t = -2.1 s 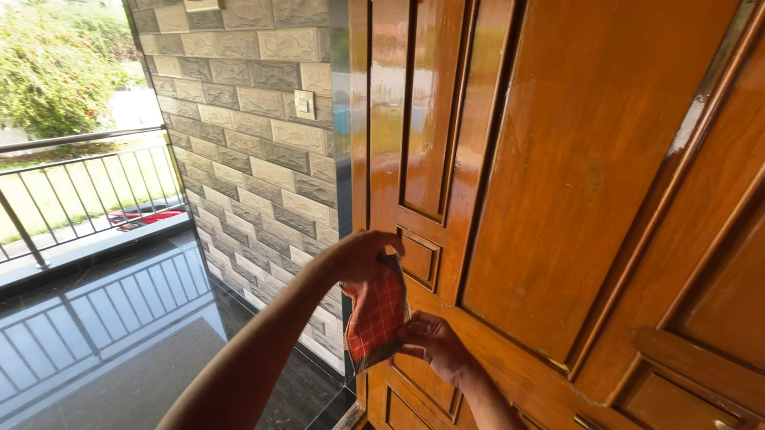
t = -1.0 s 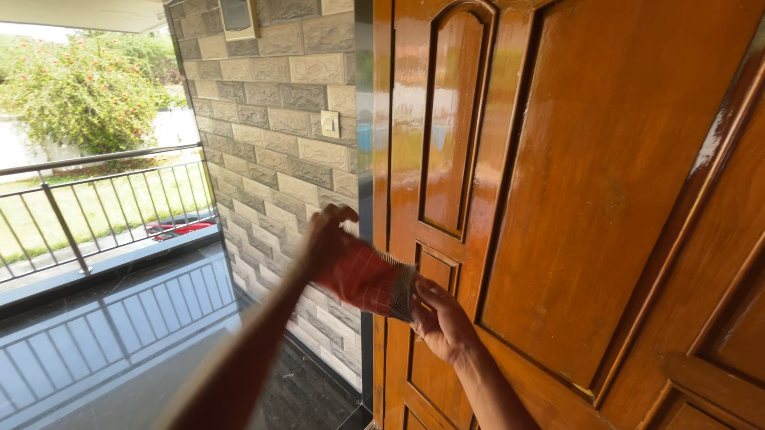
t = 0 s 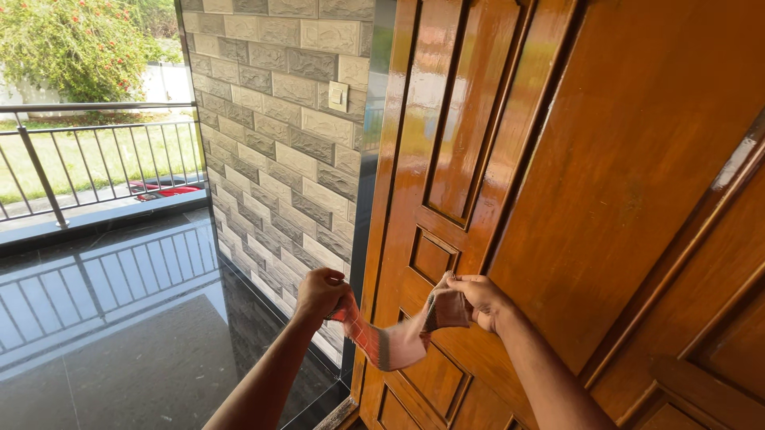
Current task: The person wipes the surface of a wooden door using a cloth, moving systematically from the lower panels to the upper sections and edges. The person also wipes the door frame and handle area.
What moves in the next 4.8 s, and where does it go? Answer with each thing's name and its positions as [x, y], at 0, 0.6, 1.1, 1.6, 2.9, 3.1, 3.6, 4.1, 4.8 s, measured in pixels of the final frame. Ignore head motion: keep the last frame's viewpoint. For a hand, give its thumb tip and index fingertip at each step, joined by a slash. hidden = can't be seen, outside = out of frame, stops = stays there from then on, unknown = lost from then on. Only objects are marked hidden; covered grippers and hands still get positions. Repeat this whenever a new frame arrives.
red checked cloth: [398, 334] [405, 315] [413, 308] [450, 295] [522, 295] [657, 209] outside [639, 5] outside
left hand: [348, 287]/[341, 275] [408, 274]/[408, 251] [412, 290]/[397, 260] [398, 288]/[406, 290] [495, 230]/[495, 237] [507, 210]/[503, 219] [523, 134]/[522, 137] [527, 118]/[527, 121] [537, 120]/[541, 122]
right hand: [450, 280]/[442, 285] [416, 265]/[405, 281] [431, 270]/[424, 271] [488, 272]/[476, 277] [550, 275]/[536, 272] [705, 198]/[687, 179] [733, 46]/outside [582, 49]/[592, 14] [729, 101]/outside

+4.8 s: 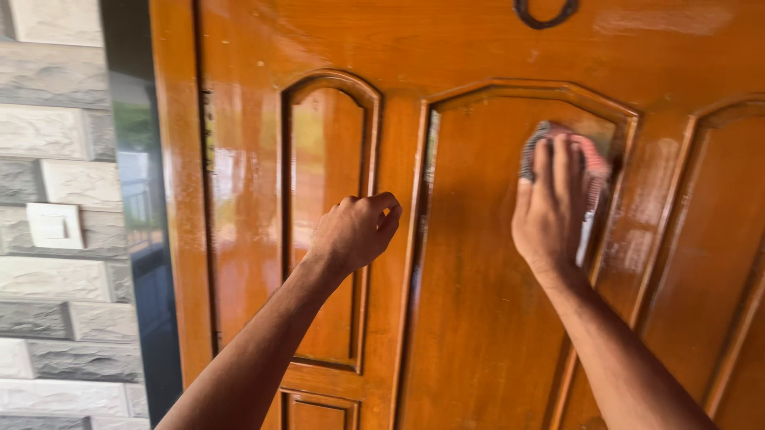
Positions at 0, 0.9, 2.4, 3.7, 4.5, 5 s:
red checked cloth: [569, 155] [309, 86] [464, 87] [701, 180] [664, 415] [640, 364]
left hand: [392, 215]/[392, 215] [248, 188]/[249, 188] [397, 168]/[394, 170] [627, 218]/[616, 216] [607, 375]/[602, 375] [539, 366]/[537, 366]
right hand: [524, 179]/[544, 143] [282, 121]/[274, 89] [426, 97]/[427, 89] [664, 217]/[672, 173] outside/[637, 408] [689, 360]/[670, 344]

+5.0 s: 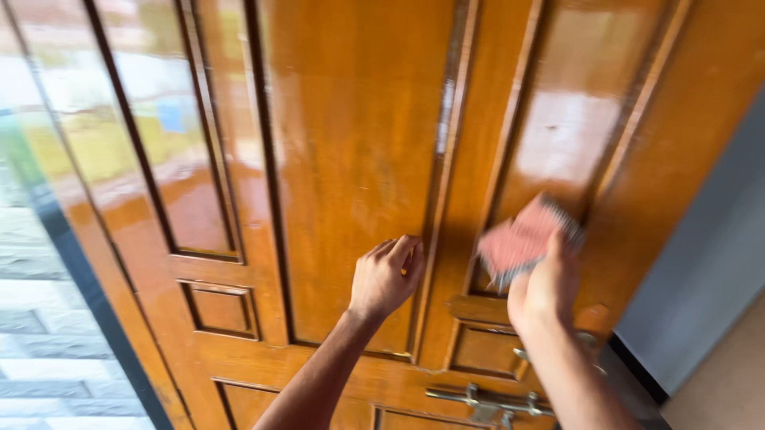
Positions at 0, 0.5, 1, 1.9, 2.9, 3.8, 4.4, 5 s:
red checked cloth: [524, 241] [379, 75] [346, 330] [384, 357] [324, 289] [223, 343] [281, 343] [276, 224]
left hand: [418, 248]/[416, 249] [232, 207]/[228, 210] [280, 312]/[278, 312] [272, 361]/[270, 360] [218, 342]/[218, 343] [162, 378]/[164, 379] [204, 353]/[204, 353] [200, 290]/[200, 295]
right hand: [564, 233]/[553, 221] [353, 108]/[340, 65] [327, 355]/[318, 331] [375, 377]/[379, 350] [335, 283]/[331, 274] [231, 356]/[222, 334] [284, 354]/[282, 342] [281, 240]/[274, 226]

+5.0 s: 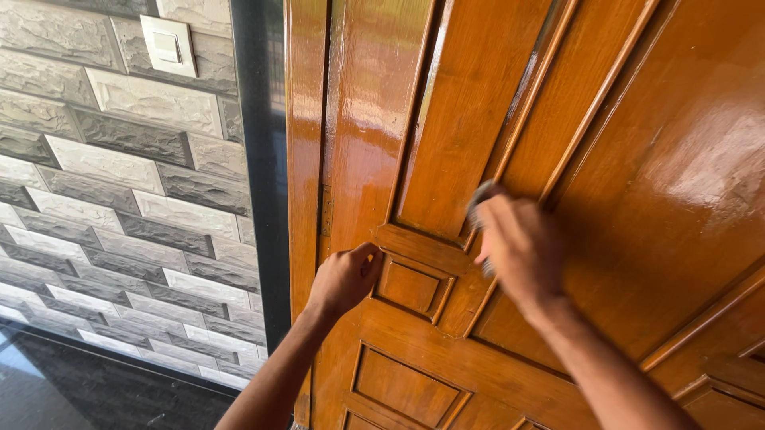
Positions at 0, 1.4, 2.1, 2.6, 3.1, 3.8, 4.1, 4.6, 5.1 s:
red checked cloth: [486, 205] [444, 273] [452, 234] [419, 215] [474, 53] outside outside outside outside
left hand: [379, 256]/[374, 260] [374, 279]/[373, 280] [351, 269]/[352, 270] [306, 255]/[304, 257] [336, 189]/[334, 188] [379, 130]/[379, 130] [414, 148]/[410, 144] [525, 121]/[515, 123] [648, 136]/[634, 132]
right hand: [487, 226]/[487, 208] [454, 269]/[453, 252] [452, 250]/[448, 244] [431, 190]/[423, 197] [448, 88]/[432, 61] outside outside outside outside

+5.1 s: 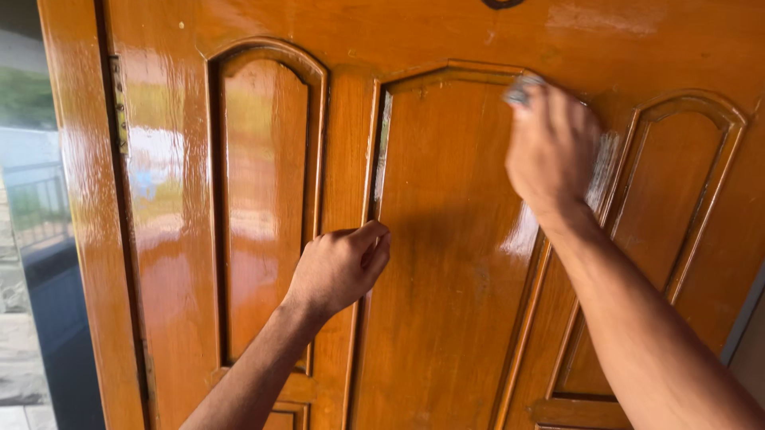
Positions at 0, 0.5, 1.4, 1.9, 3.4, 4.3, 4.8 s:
red checked cloth: [528, 93] [436, 258] [621, 189] [546, 329] [565, 20] [215, 61] [251, 122]
left hand: [385, 241]/[381, 238] [336, 281]/[334, 281] [455, 287]/[449, 286] [500, 276]/[495, 274] [404, 175]/[395, 178] [114, 200]/[107, 198] [154, 191]/[146, 186]
right hand: [518, 114]/[531, 88] [422, 282]/[416, 261] [589, 220]/[596, 183] [543, 353]/[533, 319] [542, 57]/[564, 23] [182, 82]/[175, 61] [257, 123]/[258, 127]

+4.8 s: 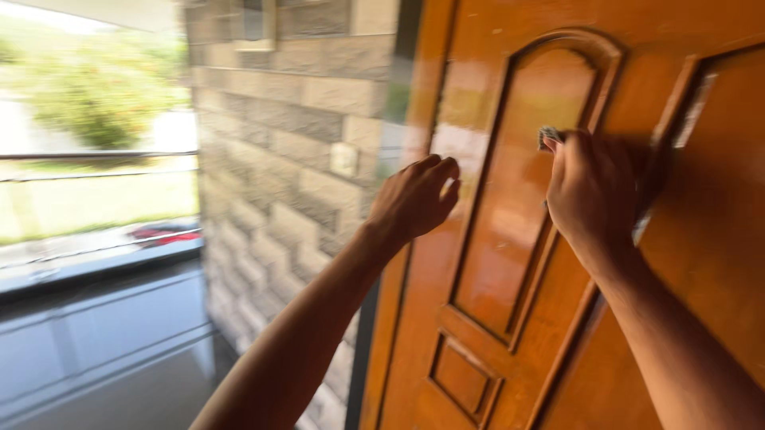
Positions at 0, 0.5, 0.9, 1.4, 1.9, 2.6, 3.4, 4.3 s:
red checked cloth: [551, 140] [300, 297] outside outside outside outside outside outside
left hand: [454, 185]/[451, 180] [310, 302]/[299, 288] outside outside outside outside outside outside
right hand: [556, 142]/[557, 145] [308, 277]/[289, 289] outside outside outside outside outside outside

